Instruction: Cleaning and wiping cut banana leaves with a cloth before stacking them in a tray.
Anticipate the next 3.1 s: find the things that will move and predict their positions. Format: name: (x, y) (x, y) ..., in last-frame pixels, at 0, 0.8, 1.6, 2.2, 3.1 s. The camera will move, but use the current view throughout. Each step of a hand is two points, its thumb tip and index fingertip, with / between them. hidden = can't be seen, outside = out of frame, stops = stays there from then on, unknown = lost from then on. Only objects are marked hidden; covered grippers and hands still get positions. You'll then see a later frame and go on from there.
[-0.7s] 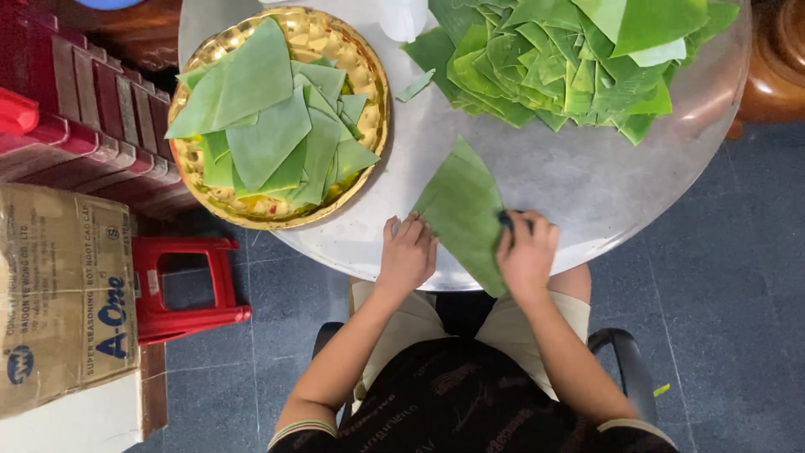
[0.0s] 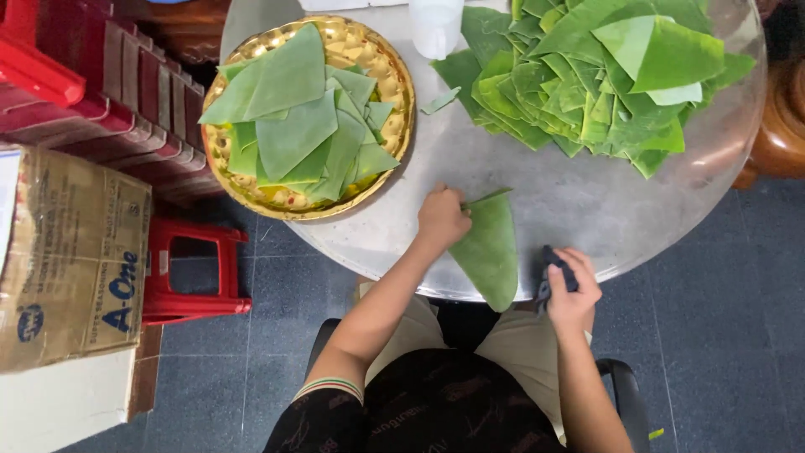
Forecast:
cut green banana leaf: (489, 245) (279, 104) stops
dark blue cloth: (553, 271) (538, 253) (543, 217) (515, 218) (487, 215)
left hand: (467, 214)/(462, 205) (394, 116)/(365, 89) (581, 270)/(573, 254) (542, 283)/(532, 272) (530, 284)/(517, 276)
right hand: (553, 262)/(556, 253) (533, 243)/(533, 232) (539, 216)/(542, 202) (509, 215)/(514, 205) (486, 213)/(485, 200)

